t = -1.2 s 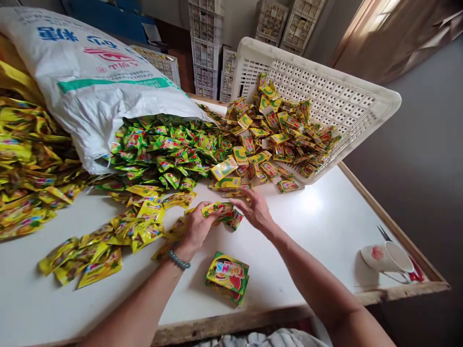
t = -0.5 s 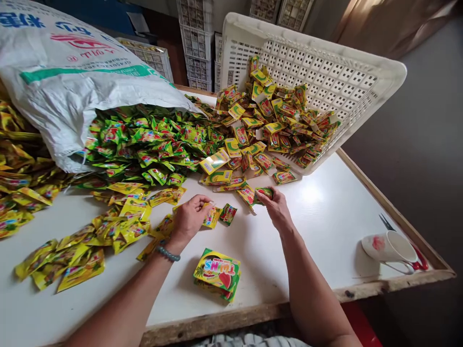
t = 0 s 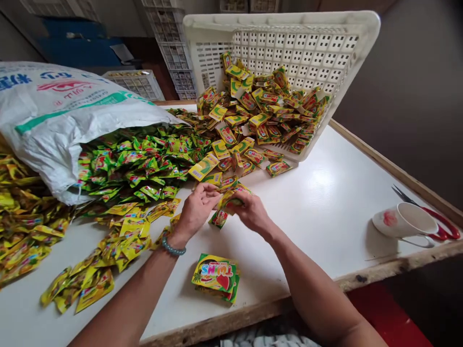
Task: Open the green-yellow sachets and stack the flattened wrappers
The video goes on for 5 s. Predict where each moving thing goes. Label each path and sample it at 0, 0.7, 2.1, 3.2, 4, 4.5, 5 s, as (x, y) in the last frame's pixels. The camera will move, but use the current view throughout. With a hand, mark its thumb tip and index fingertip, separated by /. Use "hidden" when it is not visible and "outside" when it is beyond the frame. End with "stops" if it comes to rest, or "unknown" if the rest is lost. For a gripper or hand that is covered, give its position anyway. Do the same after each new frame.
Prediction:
yellow-green Twins box: hidden (248, 183) (205, 230) (207, 226) (203, 234) stops
small yellow sachet: (225, 200) (271, 176) hidden hidden hidden hidden hidden
small green sachet: (236, 200) (276, 173) (224, 211) hidden hidden hidden hidden
left hand: (223, 197)/(218, 190) (250, 186)/(246, 182) (213, 220)/(212, 212) (212, 212)/(206, 204) (209, 217)/(198, 209) (209, 217)/(205, 209) (207, 216)/(206, 208)
right hand: (229, 206)/(229, 204) (269, 172)/(272, 169) (224, 207)/(222, 203) (220, 207)/(220, 195) (210, 214)/(212, 219) (212, 216)/(211, 216) (213, 213)/(211, 214)

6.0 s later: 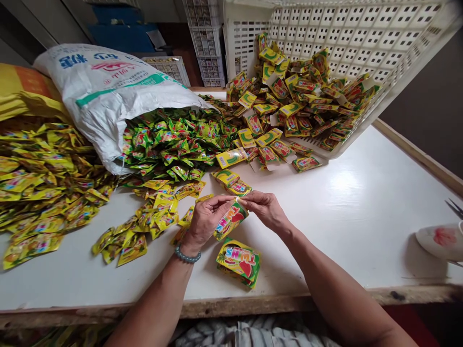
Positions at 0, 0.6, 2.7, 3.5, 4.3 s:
yellow-green Twins box: (230, 219) (229, 219) (242, 252) stops
yellow-green Twins box: (226, 176) (226, 176) (226, 176) (221, 174) (214, 188)
small green sachet: hidden hidden (249, 194) (259, 189) (259, 188)
small yellow sachet: hidden hidden (240, 200) (252, 196) (251, 193)
left hand: (232, 203)/(234, 199) (233, 203)/(237, 201) (243, 197)/(238, 193) (221, 179)/(229, 171) (217, 198)/(215, 186)
right hand: (239, 202)/(236, 204) (243, 206)/(235, 206) (243, 195)/(251, 202) (254, 191)/(261, 196) (255, 188)/(256, 191)

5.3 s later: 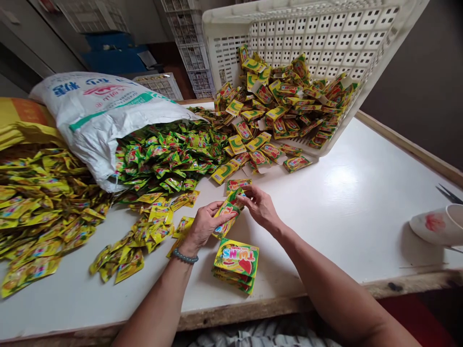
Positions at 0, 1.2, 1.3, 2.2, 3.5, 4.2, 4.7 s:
stack of yellow-green Twins boxes: (234, 273) (234, 273) (234, 273) (234, 273) (227, 297) (133, 341) hidden
yellow-green Twins box: (225, 221) (220, 217) (220, 216) (221, 219) (227, 288) (115, 343) hidden
yellow-green Twins box: (238, 185) (238, 185) (238, 185) (238, 185) (237, 187) (226, 211) (224, 212)
left hand: (235, 216)/(233, 206) (227, 210)/(221, 199) (225, 207)/(217, 196) (223, 205)/(219, 199) (239, 335)/(241, 268) outside/(145, 294) unknown
right hand: (237, 196)/(239, 196) (229, 202)/(229, 202) (229, 202)/(229, 194) (234, 203)/(229, 205) (244, 190)/(244, 181) (196, 225)/(193, 217) (185, 177)/(178, 169)

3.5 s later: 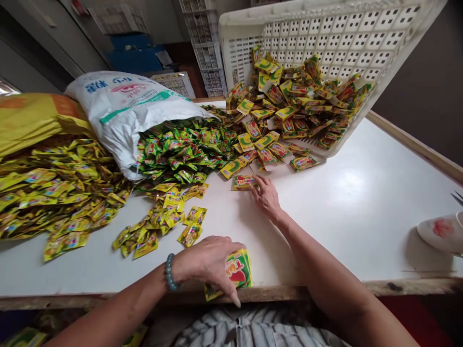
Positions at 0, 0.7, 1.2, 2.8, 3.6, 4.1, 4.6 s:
stack of yellow-green Twins boxes: (230, 278) (150, 303) hidden hidden hidden hidden hidden
yellow-green Twins box: (231, 268) (148, 295) hidden hidden hidden hidden hidden
yellow-green Twins box: (244, 182) (234, 203) (231, 205) hidden (215, 196) (221, 210) (226, 208)
small green sachet: hidden hidden hidden (238, 194) (246, 191) (246, 193) (255, 185)
small yellow sachet: hidden hidden hidden (233, 200) (242, 198) (238, 199) (248, 189)
left hand: (240, 309)/(244, 256) (147, 335)/(161, 266) unknown
right hand: (250, 185)/(251, 177) (205, 212)/(203, 206) (196, 170)/(191, 162) (239, 189)/(246, 191) (248, 185)/(253, 187) (244, 190)/(250, 191) (255, 179)/(260, 182)

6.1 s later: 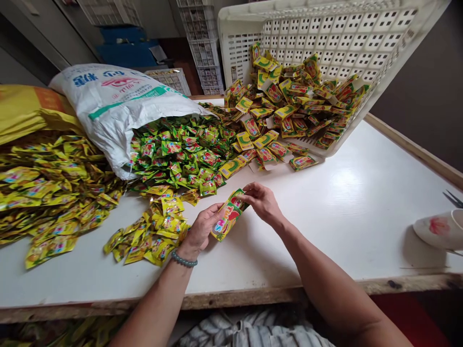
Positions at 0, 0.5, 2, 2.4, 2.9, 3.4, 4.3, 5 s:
yellow-green Twins box: (226, 220) (223, 222) (220, 222) (222, 224) (216, 224) (218, 225) (223, 227) (221, 230)
left hand: (230, 210)/(231, 206) (231, 212)/(231, 205) (224, 211)/(213, 200) (226, 211)/(221, 201) (221, 208)/(220, 203) (221, 208)/(214, 201) (225, 213)/(226, 207) (225, 213)/(225, 209)
right hand: (237, 197)/(242, 195) (231, 200)/(229, 206) (225, 204)/(225, 212) (228, 205)/(228, 207) (220, 213)/(218, 212) (220, 208)/(217, 203) (229, 212)/(226, 210) (234, 219)/(226, 223)

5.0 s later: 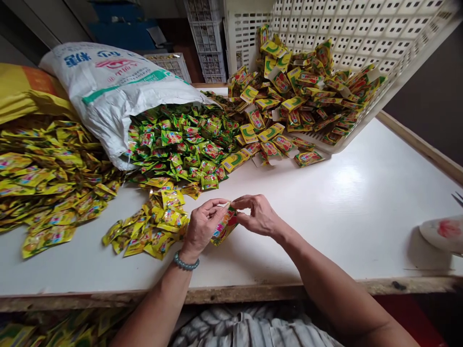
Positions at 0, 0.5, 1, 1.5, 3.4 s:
yellow-green Twins box: (224, 225) (236, 248) (239, 250) stops
small green sachet: hidden hidden (215, 193) (245, 201) (272, 164)
small yellow sachet: hidden (187, 231) (199, 221) (212, 211) (268, 171)
left hand: (228, 208)/(228, 204) (245, 227)/(244, 211) (207, 214)/(204, 213) (215, 204)/(208, 201) (230, 188)/(224, 183)
right hand: (238, 214)/(230, 218) (237, 174)/(234, 177) (218, 199)/(215, 193) (243, 201)/(247, 193) (261, 170)/(262, 169)

